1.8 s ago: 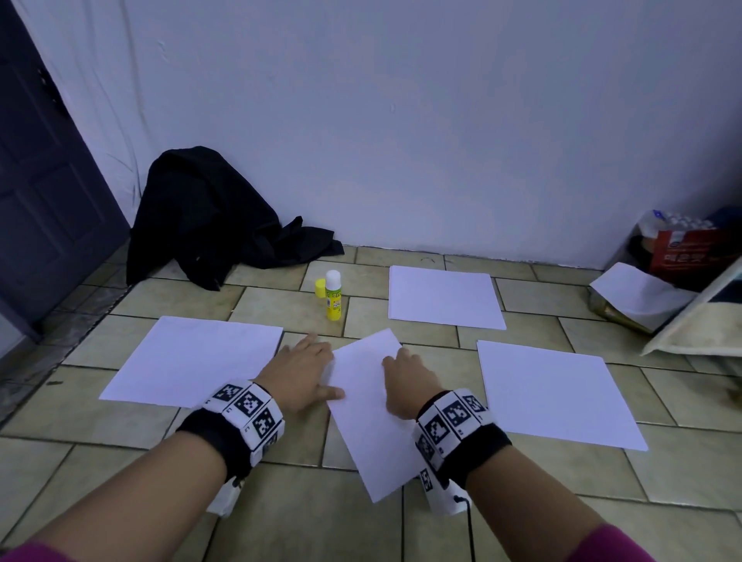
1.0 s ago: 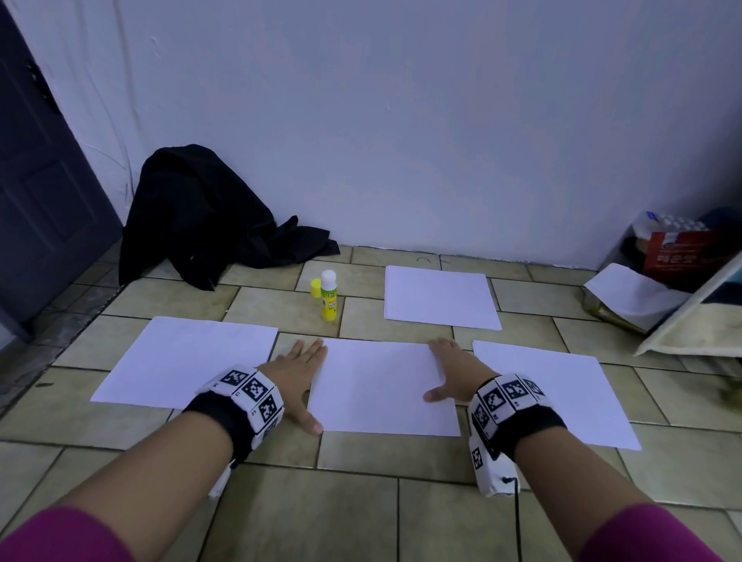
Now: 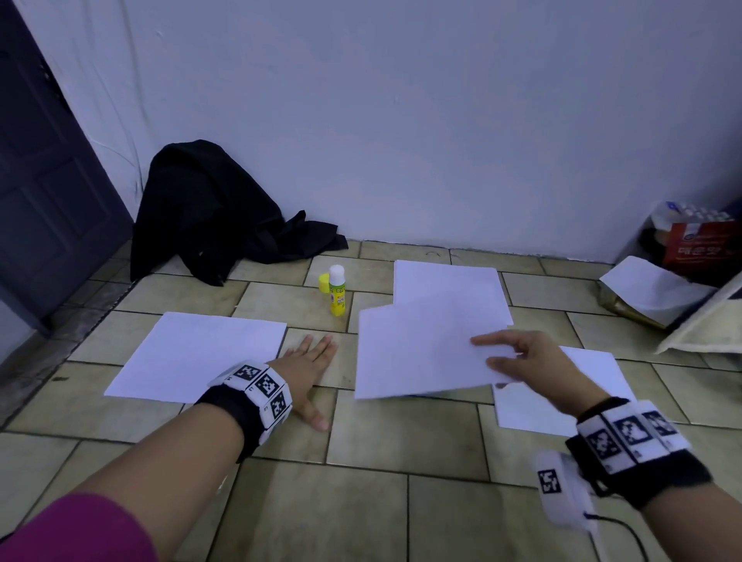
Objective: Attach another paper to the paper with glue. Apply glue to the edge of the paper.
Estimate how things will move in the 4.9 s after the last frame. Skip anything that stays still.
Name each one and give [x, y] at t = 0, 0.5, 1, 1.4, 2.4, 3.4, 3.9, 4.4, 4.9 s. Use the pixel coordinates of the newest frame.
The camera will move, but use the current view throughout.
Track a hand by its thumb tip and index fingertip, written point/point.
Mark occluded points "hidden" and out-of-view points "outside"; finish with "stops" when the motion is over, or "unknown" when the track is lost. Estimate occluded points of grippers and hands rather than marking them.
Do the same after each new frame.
white paper sheet: [431, 345] [457, 279] [450, 289] stops
white paper sheet: [197, 356] [197, 356] [197, 356] [197, 356] [197, 356] [187, 352] [337, 374] [341, 373] [348, 378]
left hand: [322, 432]/[334, 341] [321, 428]/[335, 335] [320, 430]/[335, 338] [319, 429]/[335, 338] [325, 426]/[334, 342] [217, 346]/[233, 330] [389, 396]/[383, 379] [379, 401]/[381, 393] [411, 405]/[379, 404]
right hand: [488, 361]/[470, 344] [507, 300]/[492, 284] [503, 302]/[483, 291] [500, 307]/[482, 296] [471, 462]/[501, 362] [469, 464]/[498, 364] [468, 464]/[499, 364] [468, 431]/[496, 364] [412, 398]/[428, 414]

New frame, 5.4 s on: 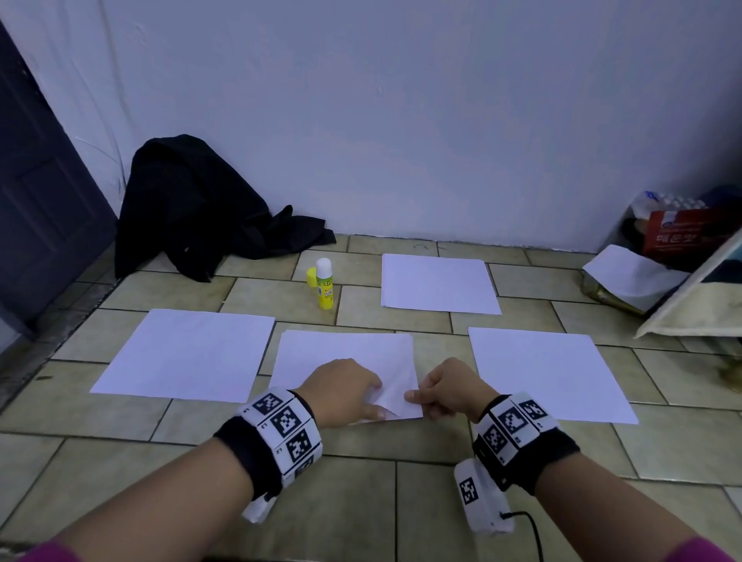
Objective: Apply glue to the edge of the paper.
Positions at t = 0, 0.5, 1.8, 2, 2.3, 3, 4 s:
white paper sheet: [342, 371] [341, 366] [272, 337] [244, 337] [215, 342] [191, 351] [191, 351]
yellow glue stick: [325, 284] [325, 284] [325, 284] [325, 284] [325, 284] [324, 282] [386, 295]
left hand: [387, 408]/[376, 382] [373, 372]/[390, 337] [234, 345]/[217, 312] [195, 354]/[179, 316] [171, 364]/[145, 319] [254, 329]/[263, 309] [337, 398]/[343, 360]
right hand: [405, 396]/[426, 404] [416, 336]/[425, 354] [327, 361]/[328, 335] [291, 359]/[295, 333] [265, 370]/[269, 335] [316, 296]/[314, 313] [371, 292]/[375, 292]

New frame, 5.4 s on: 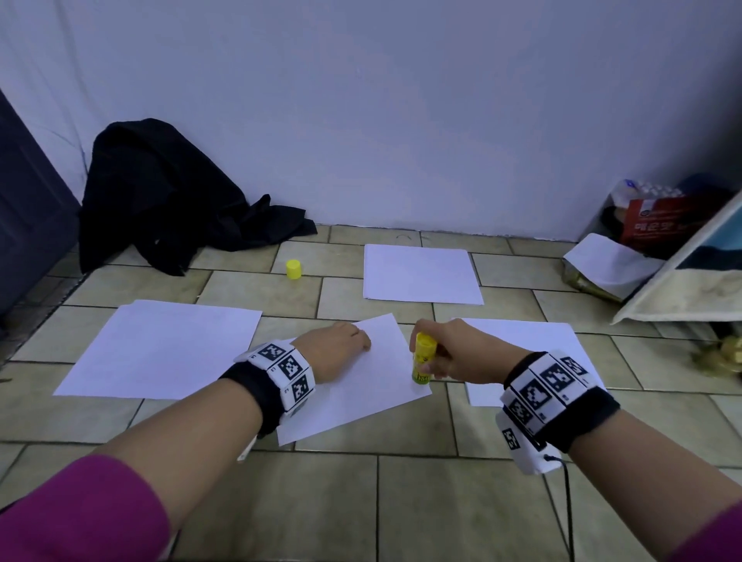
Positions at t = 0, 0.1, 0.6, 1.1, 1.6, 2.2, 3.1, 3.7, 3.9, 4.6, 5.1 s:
white paper sheet: [350, 380] [350, 382] [361, 384] [348, 374] [350, 377] [352, 371] [336, 372] [333, 380] [332, 386] [352, 387] [358, 388]
yellow glue stick: [423, 357] [430, 362] [419, 302] [348, 291] [396, 331] [432, 302] [372, 295] [414, 309] [410, 298] [353, 301] [419, 354]
left hand: [337, 358]/[368, 341] [335, 360]/[369, 341] [347, 373]/[352, 341] [346, 387]/[335, 330] [347, 387]/[336, 339] [332, 374]/[347, 341] [336, 381]/[354, 341] [338, 390]/[366, 350] [344, 393]/[353, 346] [350, 397]/[339, 351] [336, 373]/[349, 341]
right hand: [421, 366]/[417, 350] [427, 365]/[424, 351] [411, 303]/[419, 294] [343, 291]/[348, 280] [390, 334]/[391, 320] [427, 299]/[434, 295] [368, 297]/[372, 285] [409, 308]/[413, 299] [404, 295]/[409, 287] [349, 304]/[351, 291] [415, 359]/[412, 341]

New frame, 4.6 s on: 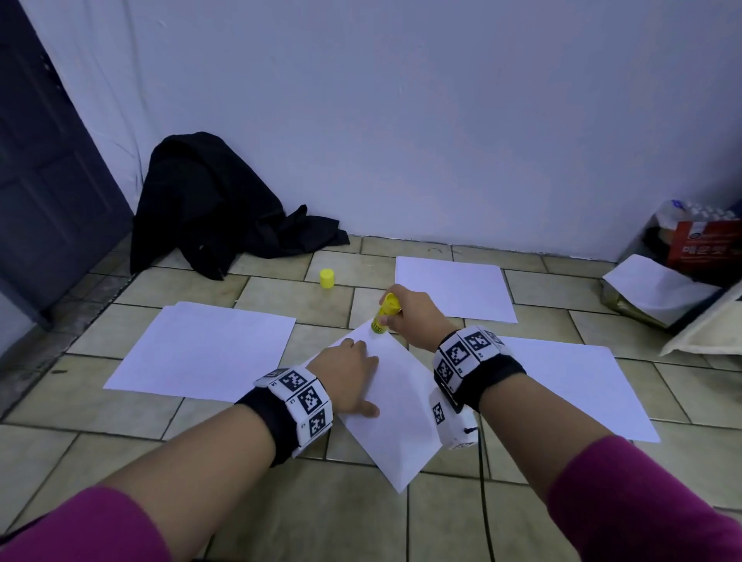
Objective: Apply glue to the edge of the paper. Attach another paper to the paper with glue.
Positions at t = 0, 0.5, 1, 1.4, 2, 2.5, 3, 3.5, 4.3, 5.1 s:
white paper sheet: [388, 401] [395, 402] [396, 389] [385, 384] [385, 384] [385, 384] [385, 384] [395, 381] [404, 375] [406, 376]
white paper sheet: [568, 386] [568, 386] [568, 386] [568, 386] [568, 386] [568, 386] [568, 386] [560, 384] [528, 334] [409, 371]
yellow glue stick: [386, 313] [454, 371] [478, 300] [390, 286] [340, 285] stops
left hand: [380, 409]/[369, 362] [367, 384]/[379, 353] [356, 382]/[356, 342] [364, 394]/[344, 345] [345, 388]/[344, 339] [328, 382]/[345, 339] [347, 393]/[341, 348] [333, 388]/[343, 345] [351, 395]/[350, 337] [355, 399]/[351, 340]
right hand: [382, 316]/[384, 303] [448, 375]/[445, 357] [482, 300]/[490, 299] [381, 301]/[384, 291] [339, 298]/[342, 278] [363, 298]/[371, 283] [506, 412]/[538, 348] [505, 411]/[536, 348] [494, 329]/[507, 316] [364, 359]/[387, 355]

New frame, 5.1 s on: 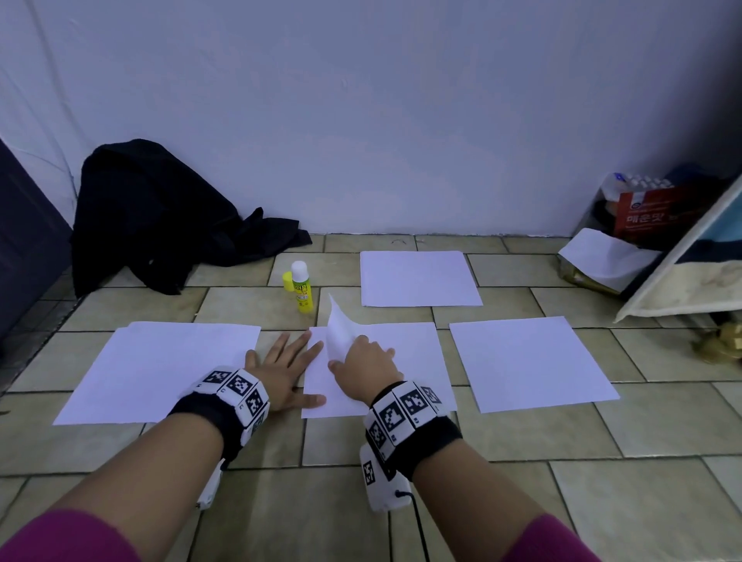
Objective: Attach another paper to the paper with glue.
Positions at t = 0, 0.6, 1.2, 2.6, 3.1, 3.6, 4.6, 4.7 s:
left hand: [327, 401]/[320, 342] [331, 401]/[321, 342] [331, 401]/[320, 341] [328, 398]/[298, 333] [336, 402]/[298, 332] [319, 440]/[300, 333] [315, 405]/[299, 337] [315, 404]/[298, 337]
right hand: [334, 359]/[358, 352] [330, 359]/[358, 346] [331, 363]/[360, 347] [329, 373]/[344, 349] [319, 383]/[343, 352] [316, 392]/[345, 349] [324, 383]/[342, 346] [324, 383]/[341, 346]

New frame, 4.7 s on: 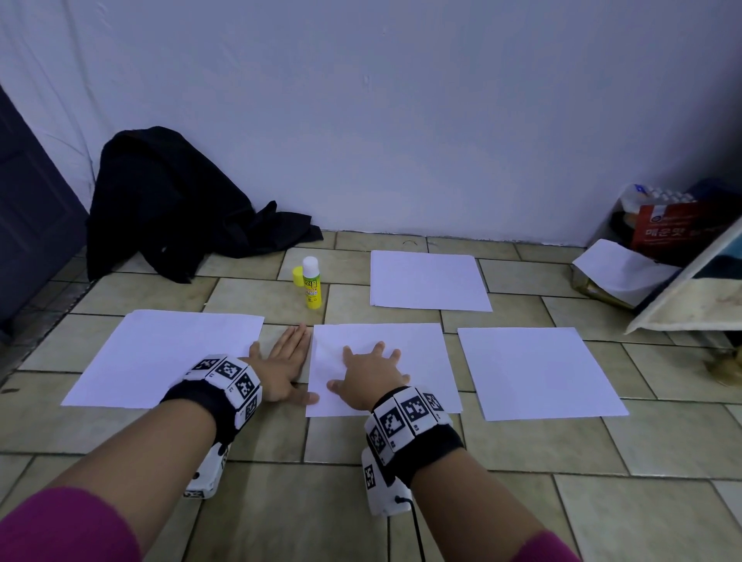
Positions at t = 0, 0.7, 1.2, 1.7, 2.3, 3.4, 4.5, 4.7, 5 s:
white paper sheet: [383, 369] [382, 370] [384, 369] [384, 370] [381, 371] [365, 405] [375, 376] stops
left hand: [319, 401]/[305, 333] [327, 380]/[305, 328] [328, 388]/[316, 321] [317, 421]/[325, 332] [327, 404]/[313, 333] [330, 397]/[310, 336] [318, 404]/[306, 336] stops
right hand: [329, 380]/[348, 344] [347, 392]/[349, 348] [347, 388]/[353, 350] [335, 388]/[317, 333] [394, 389]/[426, 337] [337, 378]/[326, 340] [316, 400]/[319, 342] [331, 386]/[331, 336] [398, 362]/[412, 320]

